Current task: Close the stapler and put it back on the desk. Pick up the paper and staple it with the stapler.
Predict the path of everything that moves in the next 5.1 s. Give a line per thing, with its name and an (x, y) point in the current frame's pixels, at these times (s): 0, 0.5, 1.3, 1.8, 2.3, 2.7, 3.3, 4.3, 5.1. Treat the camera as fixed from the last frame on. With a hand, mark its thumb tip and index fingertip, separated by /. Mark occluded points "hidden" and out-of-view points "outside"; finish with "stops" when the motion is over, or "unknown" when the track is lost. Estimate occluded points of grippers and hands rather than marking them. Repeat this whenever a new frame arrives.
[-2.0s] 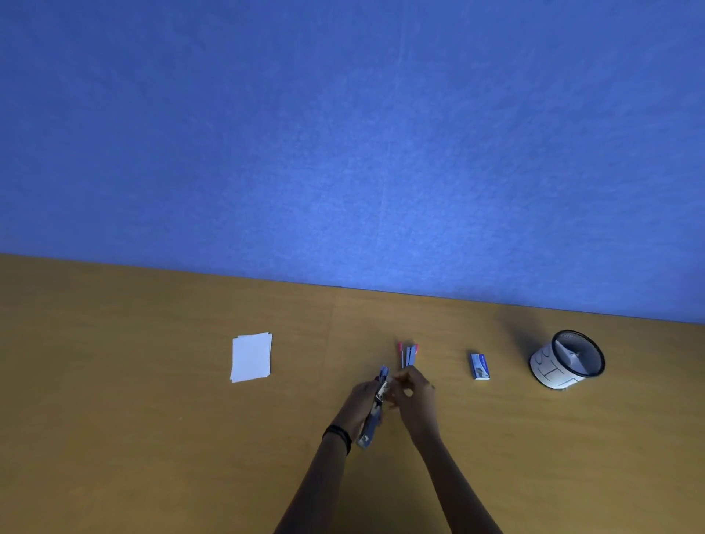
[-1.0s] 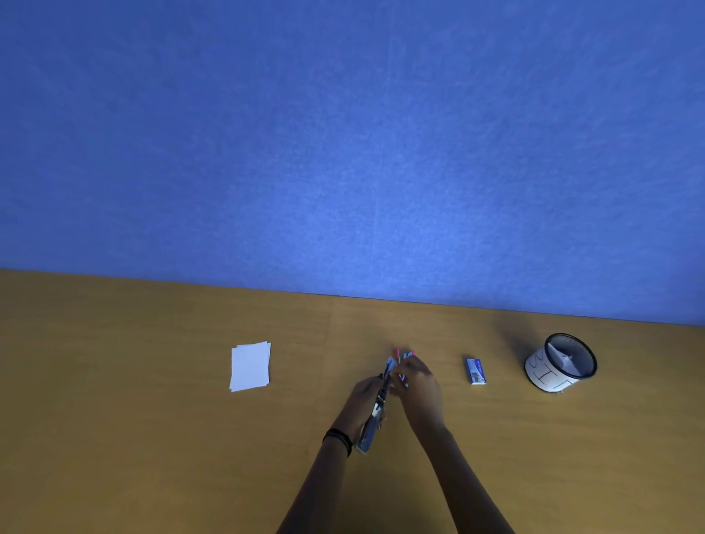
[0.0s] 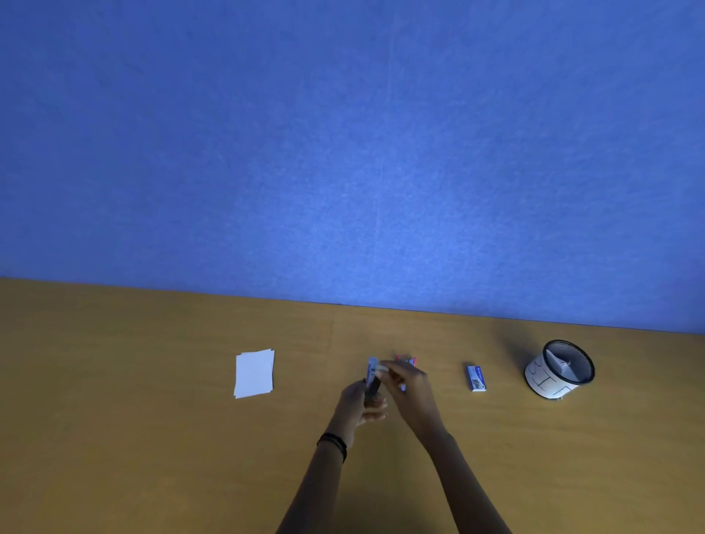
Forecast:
metal stapler with cream tips: (372, 379) (397, 375) (416, 393) (407, 393) (388, 417) (379, 432) (378, 428) (387, 408) (445, 364)
small white paper sheet: (254, 373) (254, 373) (254, 373) (254, 373) (254, 373) (254, 373) (258, 370) (293, 342) (407, 359)
left hand: (369, 384)/(383, 394) (394, 385)/(401, 397) (400, 426)/(396, 438) (398, 417)/(403, 426) (341, 395)/(342, 398) (265, 368)/(253, 363) (262, 368)/(230, 366) (279, 340)/(276, 349) (392, 356)/(396, 339)
right hand: (380, 371)/(376, 374) (404, 361)/(401, 359) (420, 354)/(412, 379) (409, 361)/(402, 387) (378, 382)/(378, 397) (362, 435)/(368, 418) (361, 433)/(368, 419) (367, 411)/(373, 394) (418, 364)/(424, 361)

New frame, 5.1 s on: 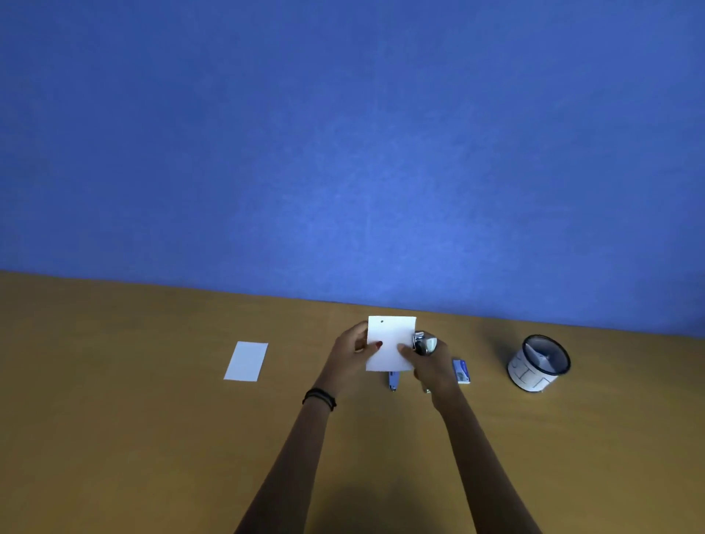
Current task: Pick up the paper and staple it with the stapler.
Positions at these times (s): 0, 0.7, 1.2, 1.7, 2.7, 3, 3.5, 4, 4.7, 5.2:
metal stapler with cream tips: (424, 347) (454, 353) (453, 353) (439, 362) (431, 363) (431, 362) (422, 382) (413, 388) (403, 385) (406, 384)
small white paper sheet: (390, 342) (417, 354) (417, 351) (412, 342) (402, 359) (398, 356) (387, 352) (390, 351) stops
left hand: (377, 341)/(382, 326) (383, 346)/(410, 350) (398, 348)/(409, 347) (393, 353)/(400, 349) (388, 351)/(392, 355) (387, 349)/(386, 345) (375, 345)/(377, 342) (378, 343)/(390, 338) (379, 349)/(393, 345) (381, 351)/(381, 345)
right hand: (400, 347)/(405, 344) (447, 362)/(434, 350) (437, 349)/(427, 340) (411, 347)/(419, 360) (409, 358)/(413, 364) (407, 350)/(410, 352) (418, 348)/(406, 346) (398, 360)/(391, 360) (390, 355)/(383, 357) (396, 356)/(388, 358)

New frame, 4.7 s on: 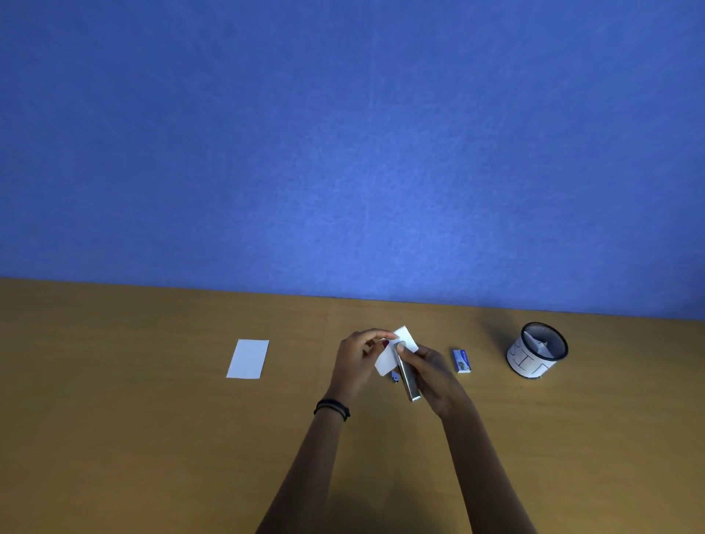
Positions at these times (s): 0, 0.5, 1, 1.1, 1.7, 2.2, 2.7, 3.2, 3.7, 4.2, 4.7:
metal stapler with cream tips: (408, 375) (411, 375) (410, 377) (409, 379) (381, 386) (355, 377) (336, 358) stops
small white paper sheet: (394, 349) (397, 347) (396, 348) (395, 352) (368, 361) (326, 345) (313, 348) (326, 347) (346, 343) (369, 341) (387, 337)
left hand: (382, 341)/(397, 337) (384, 343)/(385, 337) (383, 347)/(386, 342) (382, 349)/(385, 346) (359, 361)/(361, 363) (315, 348)/(315, 344) (304, 350)/(301, 347) (316, 350)/(316, 346) (336, 343)/(335, 347) (356, 334)/(357, 329) (361, 341)/(371, 339)
right hand: (394, 347)/(386, 349) (400, 347)/(392, 349) (399, 347)/(392, 350) (398, 350)/(392, 353) (370, 362)/(369, 370) (351, 364)/(359, 363) (334, 351)/(343, 349) (343, 325)/(344, 324) (357, 334)/(353, 330) (375, 342)/(375, 334) (394, 344)/(391, 332)

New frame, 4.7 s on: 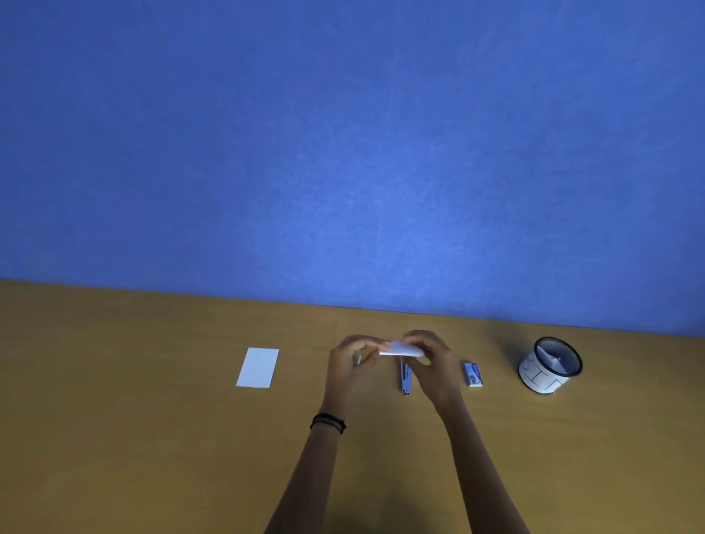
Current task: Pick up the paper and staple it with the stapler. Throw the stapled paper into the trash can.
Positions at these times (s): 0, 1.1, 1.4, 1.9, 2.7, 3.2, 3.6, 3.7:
small white paper sheet: (401, 349) (426, 362) (431, 361) (413, 348) (401, 348) (427, 361) (446, 371) (457, 372)
left hand: (375, 353)/(386, 351) (413, 360)/(416, 361) (421, 362)/(423, 369) (411, 357)/(425, 360) (398, 362)/(412, 359) (413, 361)/(413, 333) (392, 344)/(398, 331) (389, 354)/(395, 342)
right hand: (408, 356)/(405, 344) (436, 363)/(425, 353) (443, 372)/(425, 346) (423, 382)/(415, 339) (402, 380)/(399, 342) (412, 375)/(411, 358) (447, 371)/(443, 363) (460, 371)/(454, 373)

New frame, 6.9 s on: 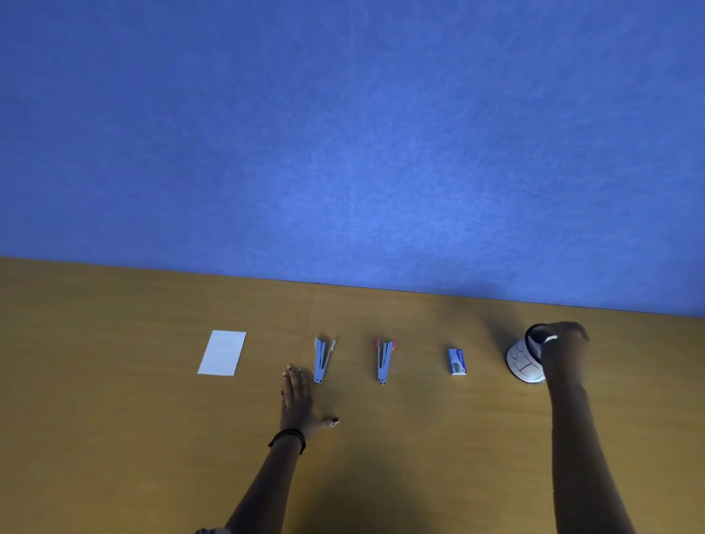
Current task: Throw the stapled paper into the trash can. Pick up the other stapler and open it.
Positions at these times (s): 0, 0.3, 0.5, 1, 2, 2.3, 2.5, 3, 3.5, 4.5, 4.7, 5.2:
metal stapler with red tips: (384, 360) (384, 360) (384, 360) (384, 360) (373, 387) (365, 394) (355, 402) (347, 421) (351, 402) (365, 398) (369, 393) (375, 387)

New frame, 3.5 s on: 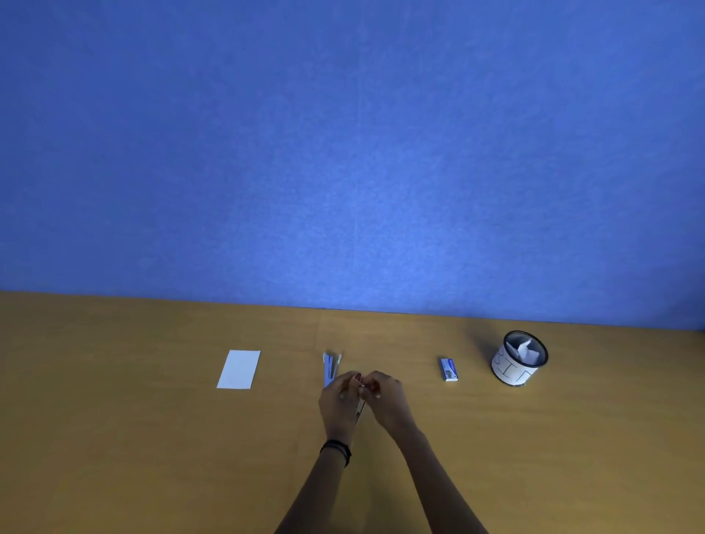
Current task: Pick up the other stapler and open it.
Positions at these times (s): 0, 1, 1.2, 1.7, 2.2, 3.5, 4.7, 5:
metal stapler with red tips: (361, 396) (373, 389) (377, 385) (382, 381) (385, 382) (390, 380) (398, 361) (392, 369)
left hand: (356, 378)/(364, 381) (372, 368)/(382, 375) (374, 366)/(382, 375) (376, 364)/(385, 376) (379, 366)/(390, 373) (386, 363)/(397, 378) (359, 367)/(370, 370) (364, 357)/(379, 370)
right hand: (365, 390)/(363, 389) (376, 379)/(374, 381) (379, 376)/(376, 377) (383, 373)/(379, 376) (387, 370)/(387, 378) (392, 374)/(391, 388) (440, 347)/(432, 346) (430, 349)/(422, 343)

